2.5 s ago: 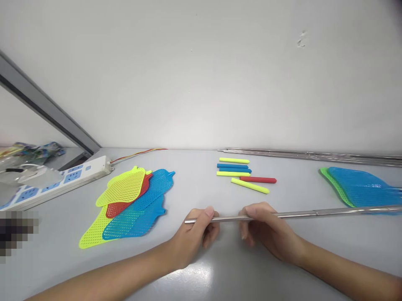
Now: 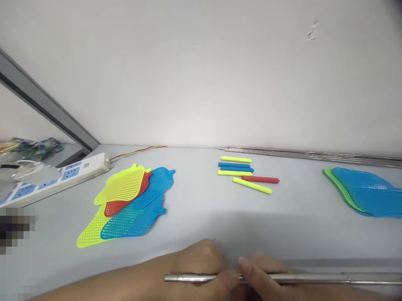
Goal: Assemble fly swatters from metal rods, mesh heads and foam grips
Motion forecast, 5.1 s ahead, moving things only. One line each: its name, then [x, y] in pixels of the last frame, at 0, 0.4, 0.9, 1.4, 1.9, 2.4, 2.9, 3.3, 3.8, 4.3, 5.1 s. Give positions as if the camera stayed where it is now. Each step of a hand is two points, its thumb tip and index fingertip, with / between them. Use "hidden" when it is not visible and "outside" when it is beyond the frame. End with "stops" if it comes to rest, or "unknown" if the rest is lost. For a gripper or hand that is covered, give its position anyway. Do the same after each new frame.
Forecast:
telescopic metal rod: [308, 278] [305, 265] [308, 261] [307, 254] [308, 255] [308, 259] [310, 254] [319, 267] [323, 289] [322, 284] [325, 254]
left hand: [239, 276]/outside [235, 256]/[212, 290] [221, 234]/[203, 263] [230, 249]/[214, 274] [227, 239]/[210, 267] [227, 240]/[212, 271] [227, 244]/[213, 273] [236, 256]/[214, 288] [237, 257]/[215, 290] [240, 255]/[215, 293] [213, 213]/[207, 239]
right hand: [242, 266]/outside [241, 244]/outside [246, 234]/[247, 297] [248, 232]/[249, 300] [247, 232]/[245, 293] [248, 233]/[245, 297] [250, 228]/[245, 294] [250, 240]/outside [245, 254]/outside [243, 250]/outside [260, 220]/[264, 261]

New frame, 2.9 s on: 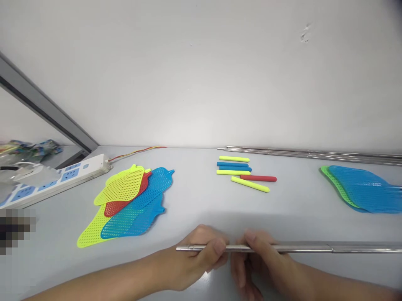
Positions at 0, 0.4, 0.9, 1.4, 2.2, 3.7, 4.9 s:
telescopic metal rod: [305, 248] [313, 260] [317, 281] [316, 276] [320, 248] [321, 238] [317, 235]
left hand: [225, 241]/[212, 269] [234, 252]/[213, 283] [236, 253]/[214, 285] [238, 251]/[214, 288] [211, 211]/[206, 236] [220, 216]/[210, 239] [223, 218]/[214, 239]
right hand: [248, 225]/[243, 289] [248, 237]/outside [243, 249]/outside [241, 246]/outside [258, 217]/[262, 257] [257, 212]/[267, 249] [255, 211]/[262, 249]

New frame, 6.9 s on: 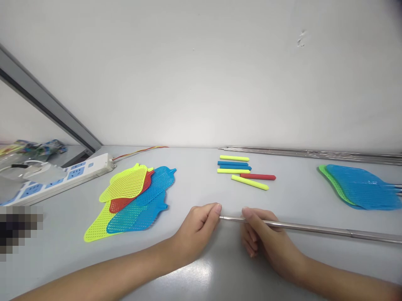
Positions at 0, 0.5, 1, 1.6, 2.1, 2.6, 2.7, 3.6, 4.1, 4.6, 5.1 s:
telescopic metal rod: [314, 229] [314, 227] [315, 228] [316, 217] [316, 216] [315, 207] [315, 205] [316, 180] [315, 179] [312, 208] [311, 212]
left hand: [220, 207]/[212, 230] [221, 209]/[213, 233] [221, 214]/[213, 236] [221, 212]/[213, 235] [223, 214]/[213, 234] [230, 227]/[218, 241] [232, 234]/[223, 244] [227, 224]/[219, 234] [227, 230]/[219, 248] stops
right hand: [244, 210]/[255, 240] [248, 207]/[256, 241] [249, 213]/[262, 244] [243, 206]/[247, 219] [242, 206]/[249, 222] [247, 209]/[251, 221] [252, 204]/[255, 222] [269, 179]/[268, 199] [268, 182]/[273, 206] [272, 196]/[282, 224] [269, 197]/[277, 226]

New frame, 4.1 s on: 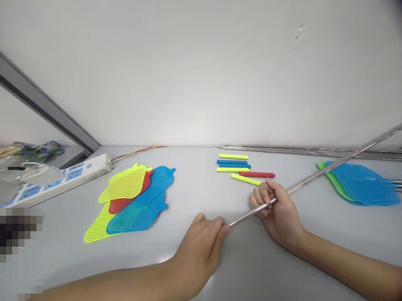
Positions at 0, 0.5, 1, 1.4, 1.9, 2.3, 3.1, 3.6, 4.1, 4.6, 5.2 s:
telescopic metal rod: [314, 176] [311, 205] [310, 209] [324, 203] [340, 245] [333, 210] [324, 213] [322, 220] [323, 221] [328, 222] [328, 224]
left hand: [227, 228]/[220, 247] [227, 231]/[219, 249] [228, 231]/[219, 250] [228, 229]/[219, 248] [227, 230]/[221, 248] [227, 230]/[220, 247] [220, 234]/[218, 249] [221, 237]/[218, 253] [218, 237]/[220, 252] [224, 251]/[238, 258] [231, 240]/[234, 256]
right hand: [268, 180]/[273, 204] [271, 194]/[282, 221] [269, 195]/[277, 224] [269, 195]/[275, 219] [272, 212]/[280, 237] [265, 203]/[267, 228] [256, 213]/[246, 220] [252, 216]/[242, 227] [249, 217]/[238, 230] [240, 224]/[225, 252] [246, 219]/[229, 241]

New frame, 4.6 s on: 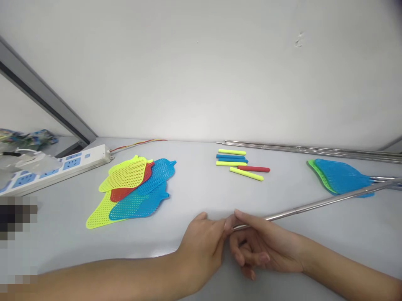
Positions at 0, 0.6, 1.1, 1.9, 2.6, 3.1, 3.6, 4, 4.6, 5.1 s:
telescopic metal rod: [315, 205] [315, 206] [319, 208] [310, 223] [296, 202] [306, 201] [313, 202] [312, 204] [286, 197] [288, 202]
left hand: [223, 234]/[236, 241] [230, 224]/[232, 239] [230, 220]/[225, 235] [229, 211]/[224, 234] [210, 186]/[206, 208] [214, 183]/[211, 203] [210, 183]/[212, 203] [208, 182]/[217, 194] [236, 215]/[246, 202] [217, 187]/[230, 191]
right hand: [238, 210]/[225, 233] [244, 206]/[229, 223] [245, 204]/[238, 222] [244, 208]/[235, 213] [270, 188]/[260, 192] [266, 187]/[259, 192] [268, 186]/[258, 191] [272, 185]/[256, 186] [268, 187]/[242, 186] [279, 186]/[267, 197]

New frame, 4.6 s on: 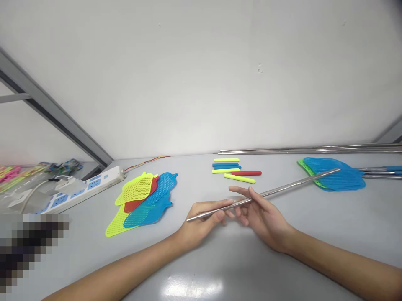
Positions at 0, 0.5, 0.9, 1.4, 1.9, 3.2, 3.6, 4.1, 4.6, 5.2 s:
telescopic metal rod: [266, 194] [268, 199] [267, 203] [269, 220] [265, 243] [263, 245] [264, 245] [268, 247] [267, 244] [268, 226]
left hand: [224, 213]/[234, 202] [208, 191]/[221, 194] [209, 193]/[223, 203] [221, 212]/[218, 243] [221, 226]/[212, 269] [226, 234]/[215, 280] [229, 233]/[210, 272] [233, 240]/[218, 271] [235, 237]/[219, 277] [210, 203]/[209, 237]
right hand: [252, 187]/[231, 189] [262, 185]/[251, 196] [253, 189]/[245, 202] [239, 207]/[243, 245] [241, 227]/[243, 278] [245, 229]/[246, 277] [243, 228]/[246, 277] [240, 233]/[251, 278] [239, 229]/[252, 274] [246, 214]/[254, 242]

